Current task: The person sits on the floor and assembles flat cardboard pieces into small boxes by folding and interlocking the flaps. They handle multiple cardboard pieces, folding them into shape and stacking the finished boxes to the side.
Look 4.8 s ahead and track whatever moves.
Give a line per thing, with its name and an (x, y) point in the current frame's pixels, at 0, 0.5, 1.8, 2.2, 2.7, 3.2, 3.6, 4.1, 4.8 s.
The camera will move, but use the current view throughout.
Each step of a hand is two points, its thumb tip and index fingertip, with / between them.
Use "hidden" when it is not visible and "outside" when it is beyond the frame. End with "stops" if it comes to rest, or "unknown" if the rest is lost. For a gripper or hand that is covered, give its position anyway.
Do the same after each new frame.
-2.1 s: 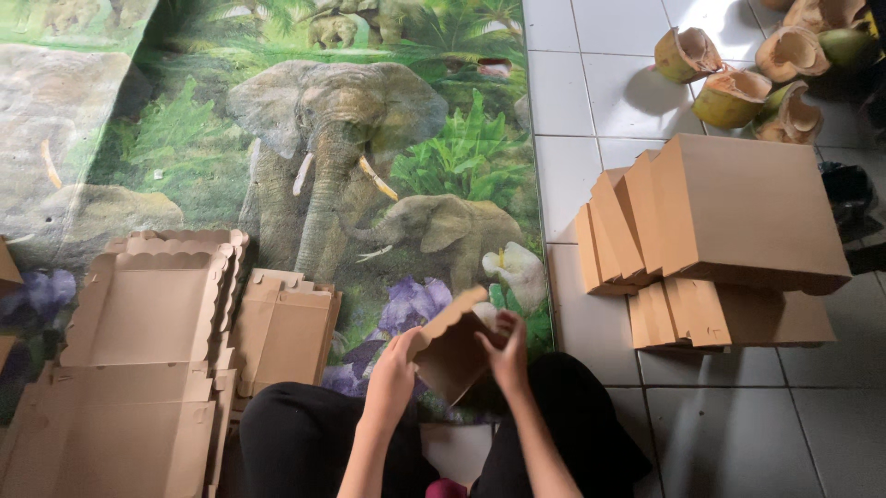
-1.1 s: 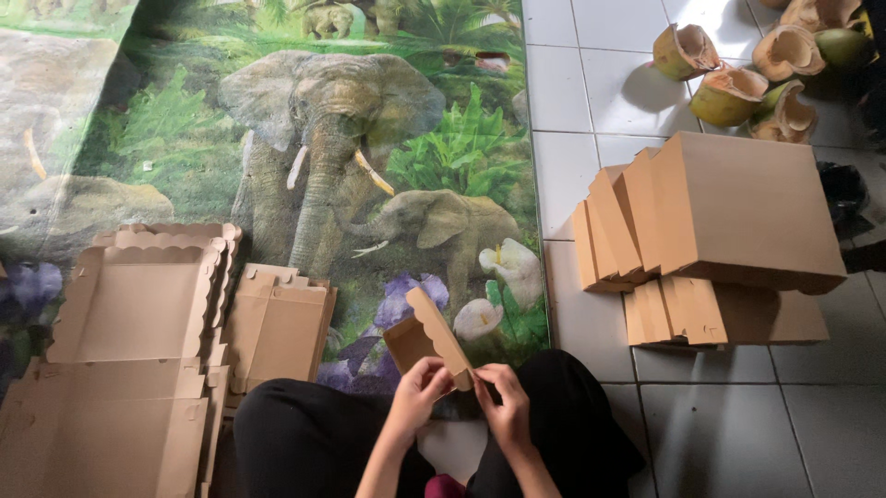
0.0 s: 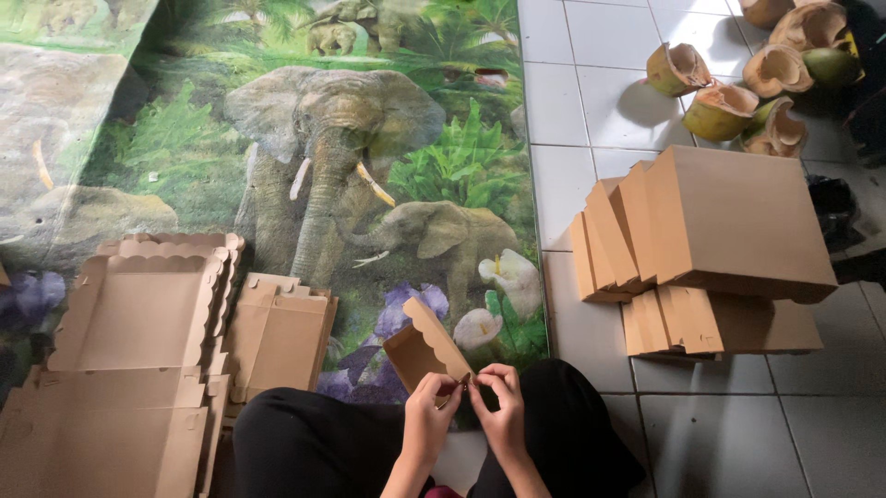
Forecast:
small brown cardboard box: (426, 349) (420, 345) (421, 348) (419, 350) (423, 353) (447, 351) (445, 357) (444, 365) (444, 368)
left hand: (460, 388)/(457, 393) (451, 388)/(449, 389) (457, 390)/(454, 379) (437, 385)/(440, 388) (436, 392)/(423, 379) (462, 387)/(456, 378) (447, 409)/(444, 409) (419, 415)/(422, 412) (396, 401)/(404, 399)
right hand: (472, 385)/(474, 382) (465, 391)/(462, 385) (467, 400)/(459, 381) (460, 405)/(445, 389) (466, 398)/(456, 385) (474, 400)/(477, 375) (460, 415)/(460, 395) (433, 427)/(430, 402) (416, 429)/(427, 385)

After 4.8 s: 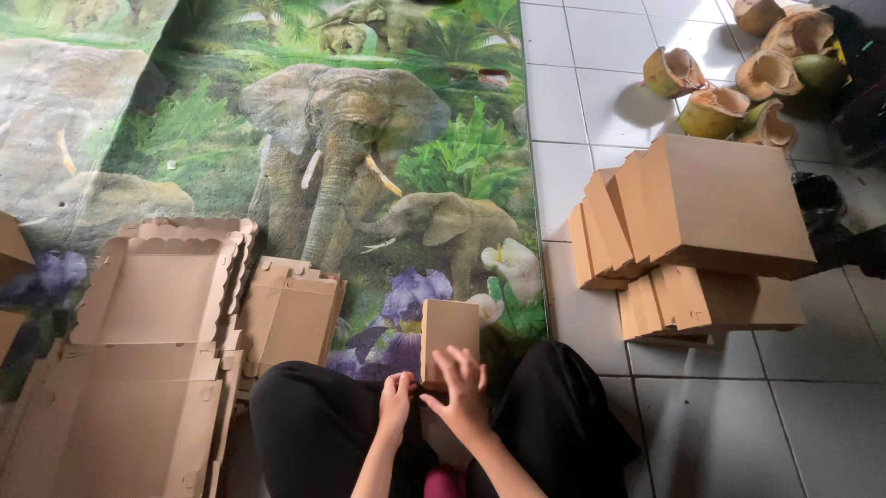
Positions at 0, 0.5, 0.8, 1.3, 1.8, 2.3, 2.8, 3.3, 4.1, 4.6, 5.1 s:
small brown cardboard box: (450, 343) (458, 343) (452, 346) (439, 331) (462, 334) (465, 334) (464, 333) (451, 335) (424, 342) (429, 340) (434, 341)
left hand: (404, 375)/(411, 374) (421, 372)/(427, 359) (415, 365)/(422, 351) (415, 363)/(403, 339) (453, 371)/(464, 349) (467, 380)/(471, 350) (472, 377)/(472, 349) (444, 386)/(447, 351) (428, 390)/(416, 399) (421, 384)/(422, 385) (429, 388)/(420, 393)
right hand: (423, 397)/(434, 356) (476, 357)/(489, 344) (478, 354)/(485, 342) (463, 353)/(465, 336) (472, 368)/(478, 338) (483, 370)/(485, 341) (478, 371)/(482, 342) (465, 379)/(474, 342) (424, 399)/(434, 350) (436, 390)/(444, 349) (437, 390)/(442, 351)

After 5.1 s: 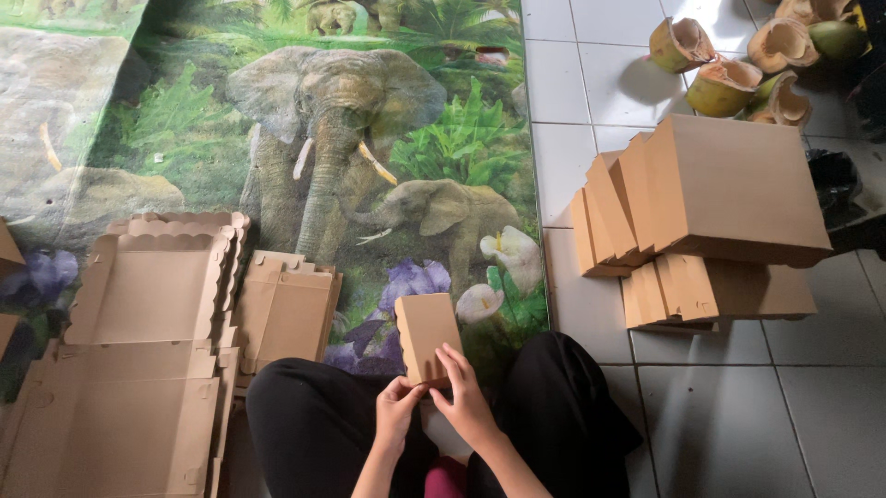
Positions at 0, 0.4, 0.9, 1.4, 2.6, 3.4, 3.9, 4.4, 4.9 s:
small brown cardboard box: (429, 339) (432, 338) (435, 338) (435, 339) (431, 321) (429, 317) (430, 316) (430, 315) (440, 310)
left hand: (425, 386)/(416, 390) (426, 379)/(413, 364) (404, 327)/(384, 321) (402, 303)/(405, 304) (405, 350)/(398, 341) (409, 351)/(398, 339) (410, 350)/(397, 337) (410, 349)/(397, 338) (440, 350)/(434, 357)
right hand: (432, 390)/(437, 351) (453, 385)/(448, 350) (458, 377)/(476, 344) (454, 380)/(490, 362) (473, 337)/(479, 317) (474, 331)/(478, 317) (474, 333)/(480, 315) (474, 328)/(484, 317) (460, 335)/(462, 335)

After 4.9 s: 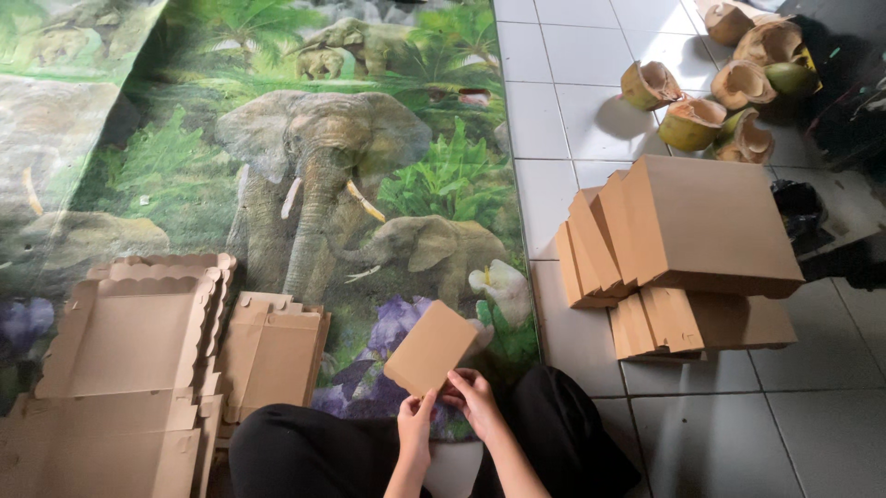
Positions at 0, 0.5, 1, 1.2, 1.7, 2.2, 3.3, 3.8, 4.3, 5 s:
small brown cardboard box: (431, 349) (425, 351) (417, 349) (417, 351) (422, 355) (423, 356) (422, 343) (421, 338) (424, 336) (425, 330)
left hand: (432, 391)/(425, 398) (439, 388)/(434, 400) (414, 393)/(414, 396) (417, 396)/(418, 400) (422, 400)/(413, 402) (422, 399)/(410, 401) (402, 374)/(382, 357) (401, 362)/(387, 350) (403, 360)/(389, 348) (408, 329)/(404, 299)
right hand: (451, 374)/(453, 374) (441, 379)/(445, 382) (437, 390)/(429, 387) (433, 385)/(431, 388) (434, 385)/(442, 386) (439, 380)/(446, 376) (463, 356)/(463, 346) (455, 356)/(461, 329) (461, 355)/(460, 357) (412, 327)/(405, 300)

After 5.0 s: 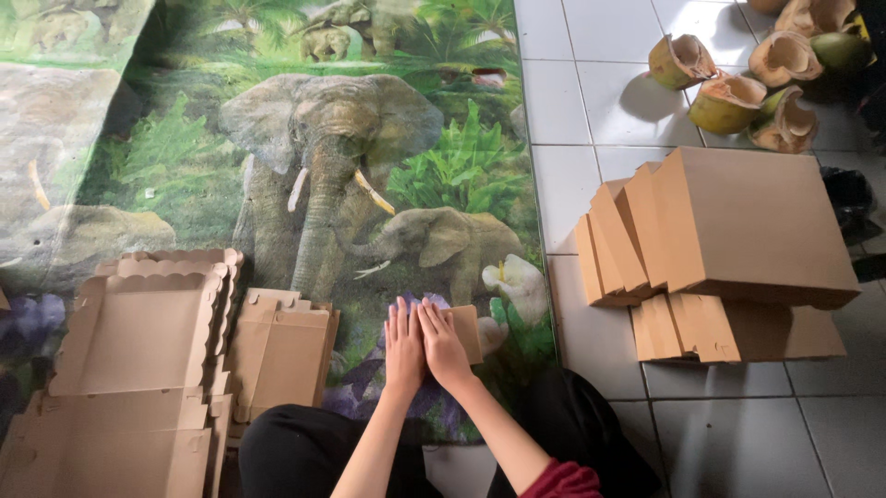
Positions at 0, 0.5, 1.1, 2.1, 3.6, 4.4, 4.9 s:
small brown cardboard box: (438, 338) (436, 338) (437, 339) (437, 341) (444, 345) (561, 378) outside
left hand: (420, 335)/(415, 304) (419, 331)/(415, 312) (418, 328)/(415, 311) (410, 351)/(390, 334) (420, 380)/(415, 366) (444, 429)/(436, 415) (446, 435)/(442, 420)
right hand: (423, 334)/(416, 306) (456, 320)/(445, 306) (473, 340)/(474, 316) (476, 360)/(473, 359) (491, 350)/(491, 349) (588, 400)/(602, 363) outside

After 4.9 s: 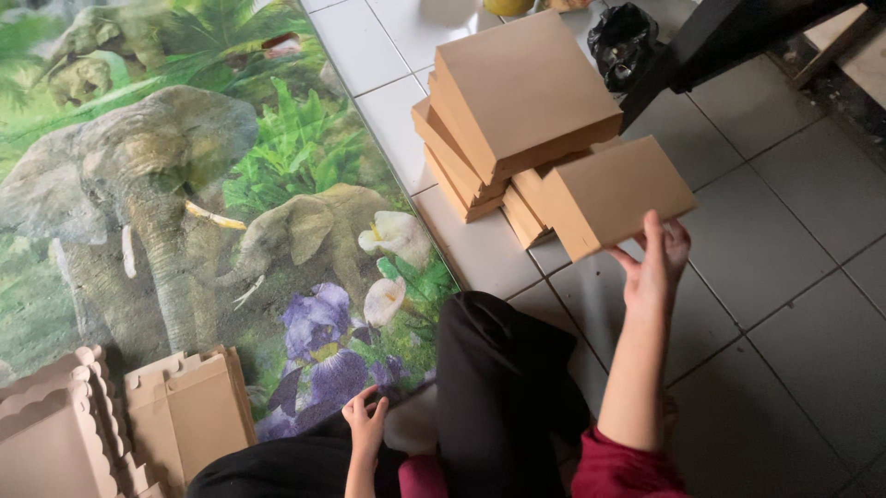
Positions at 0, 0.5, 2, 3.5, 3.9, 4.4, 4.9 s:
small brown cardboard box: (617, 196) (607, 161) (602, 156) stops
large flat scalloped cardboard blank: (48, 457) (48, 457) (48, 457) (121, 472) (305, 377) (328, 351) (322, 345)
left hand: (383, 399)/(376, 388) (381, 398)/(375, 385) outside (145, 451)/(146, 441) (370, 365)/(347, 341) (244, 455)/(222, 449) (241, 455)/(232, 437)
right hand: (652, 217)/(667, 219) (645, 170)/(642, 168) (457, 346)/(466, 321) (455, 332)/(449, 313) (417, 329)/(416, 324) (398, 290)/(404, 276) (349, 260)/(356, 257)

